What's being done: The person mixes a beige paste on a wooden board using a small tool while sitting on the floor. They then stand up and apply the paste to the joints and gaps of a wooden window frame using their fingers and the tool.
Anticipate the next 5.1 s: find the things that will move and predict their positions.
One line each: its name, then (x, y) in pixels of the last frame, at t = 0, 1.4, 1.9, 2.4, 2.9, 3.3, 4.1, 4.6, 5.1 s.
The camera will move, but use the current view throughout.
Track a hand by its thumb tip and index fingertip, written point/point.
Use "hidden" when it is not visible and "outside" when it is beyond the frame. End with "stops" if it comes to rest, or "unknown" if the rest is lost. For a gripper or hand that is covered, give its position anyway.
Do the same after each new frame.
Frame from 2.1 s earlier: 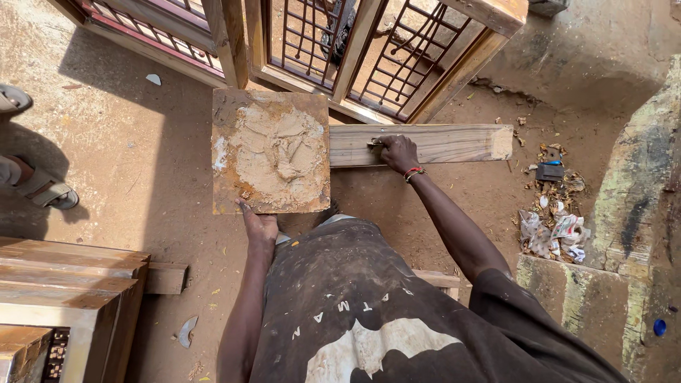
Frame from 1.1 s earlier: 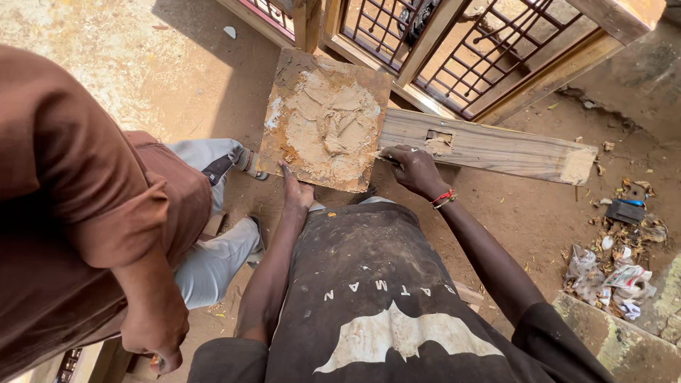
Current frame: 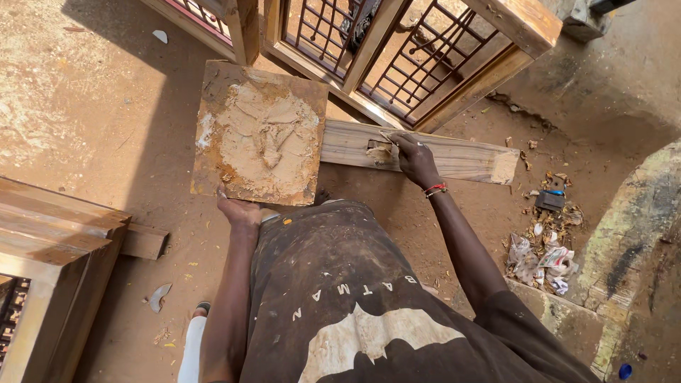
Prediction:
small flat putty scraper: (389, 141) (390, 161) (361, 140) (375, 129) (399, 143) (347, 136) (389, 151) (387, 134) (408, 143)
right hand: (401, 150)/(394, 139) (400, 173)/(393, 161) (356, 154)/(360, 154) (366, 147)/(372, 136) (401, 149)/(400, 143) (353, 148)/(349, 145) (405, 152)/(390, 146) (376, 146)/(381, 138) (400, 154)/(409, 145)

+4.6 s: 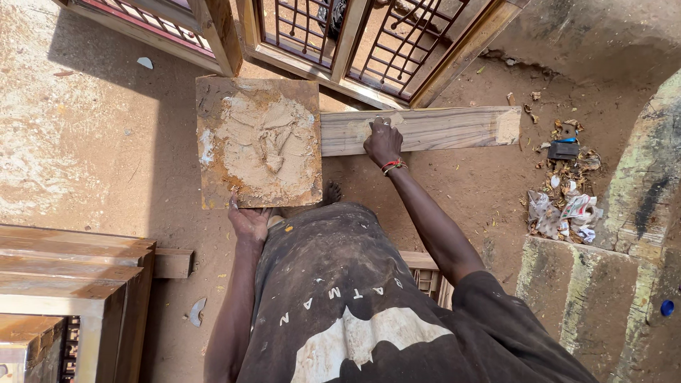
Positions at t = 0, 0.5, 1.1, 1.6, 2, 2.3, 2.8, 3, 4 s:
small flat putty scraper: (381, 121) (403, 126) (342, 144) (397, 125) (407, 146) (395, 120) (386, 139) (385, 147) (398, 123)
right hand: (373, 135)/(376, 126) (398, 139)/(405, 128) (343, 158)/(344, 152) (404, 132)/(394, 126) (418, 148)/(409, 140) (406, 126)/(398, 115) (395, 154)/(388, 130) (398, 160)/(387, 141) (396, 127)/(396, 129)

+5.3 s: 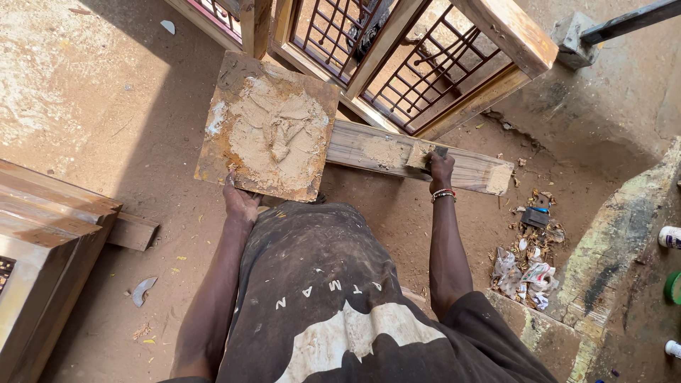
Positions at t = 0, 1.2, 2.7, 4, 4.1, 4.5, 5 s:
small flat putty scraper: (435, 156) (399, 147) (377, 178) (366, 165) (371, 161) (333, 153) (335, 168)
left hand: (231, 171)/(244, 167) (229, 171)/(241, 167) (234, 172)/(242, 170) (232, 172)/(244, 171) (232, 171)/(244, 168) (229, 169)/(244, 166) (210, 164)/(221, 161)
right hand: (428, 151)/(428, 156) (409, 153)/(399, 146) (385, 191)/(380, 171) (368, 175)/(364, 170) (373, 168)/(372, 162) (329, 152)/(341, 147) (339, 175)/(336, 168)

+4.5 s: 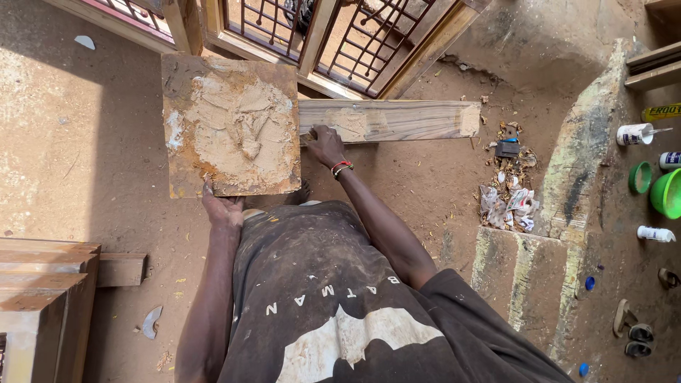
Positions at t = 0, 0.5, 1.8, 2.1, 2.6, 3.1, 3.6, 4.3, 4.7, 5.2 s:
square board with beige paste: (232, 127) (222, 128) (224, 115) (221, 120) (221, 124) (222, 123) (229, 123) (223, 129) stops
small flat putty scraper: (309, 137) (315, 152) (301, 134) (353, 139) (303, 146) (340, 135) (337, 111) (338, 123) (356, 136) (368, 136)
left hand: (208, 179)/(222, 173) (186, 179)/(196, 173) (183, 173)/(200, 169) (181, 177)/(199, 174) (182, 177)/(200, 176) (183, 177)/(199, 177) (185, 174)/(200, 175) (184, 175)/(193, 168) stops
right hand: (304, 137)/(315, 130) (320, 158)/(316, 152) (306, 142)/(310, 137) (357, 141)/(359, 135) (312, 145)/(313, 138) (348, 143)/(343, 126) (341, 113)/(335, 110) (354, 121)/(343, 123) (369, 130)/(352, 134) (383, 134)/(372, 138)

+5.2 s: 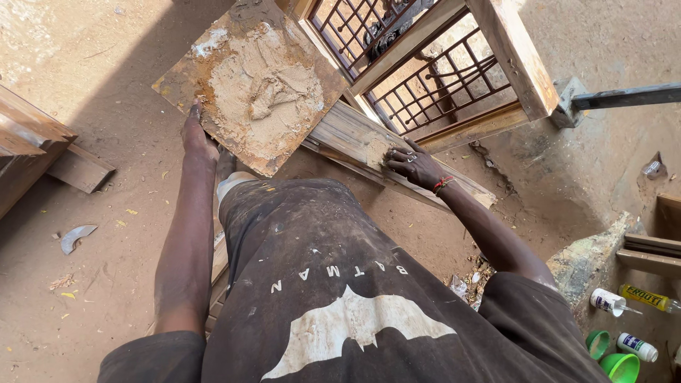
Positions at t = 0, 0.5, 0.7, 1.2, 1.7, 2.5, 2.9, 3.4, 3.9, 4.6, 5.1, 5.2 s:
small flat putty scraper: (385, 161) (405, 144) (397, 145) (355, 141) (369, 132) (367, 110) (386, 138) (410, 143) (414, 117) (395, 141) (390, 149) (398, 147)
right hand: (399, 166)/(388, 165) (414, 155)/(405, 142) (395, 159)/(400, 142) (335, 149)/(347, 136) (366, 139)/(367, 130) (359, 117)/(363, 114) (388, 147)/(391, 137) (397, 148)/(408, 146) (419, 124)/(421, 122) (396, 151)/(393, 144) (393, 153)/(390, 150) (401, 151)/(395, 146)

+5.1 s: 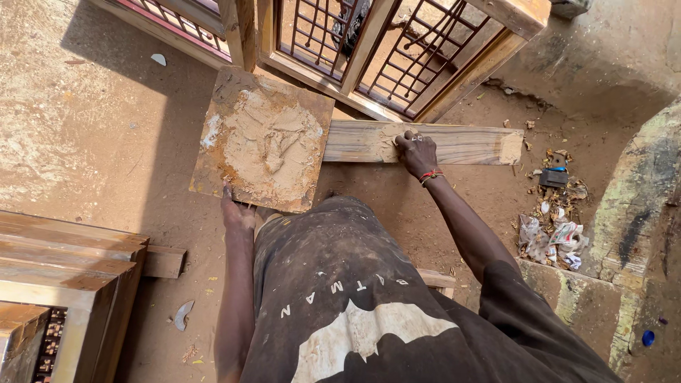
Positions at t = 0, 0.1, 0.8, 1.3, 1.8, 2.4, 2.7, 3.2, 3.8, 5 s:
small flat putty scraper: (398, 143) (405, 137) (416, 132) (393, 141) (445, 158) (373, 145) (358, 153) (362, 140) (392, 145) (403, 155)
left hand: (224, 184)/(234, 180) (225, 185)/(235, 180) (223, 183)/(231, 179) (223, 181)/(230, 175) (226, 184)/(235, 180) (226, 182)/(236, 183) (227, 180)/(240, 182) (223, 178)/(232, 178) (216, 183)/(220, 165) (218, 184)/(224, 170)
right hand: (402, 145)/(398, 144) (409, 140)/(401, 138) (427, 136)/(410, 141) (405, 155)/(397, 142) (442, 166)/(445, 161) (355, 149)/(359, 150) (336, 163)/(342, 162) (365, 142)/(361, 146) (410, 147)/(391, 153) (410, 158)/(398, 160)

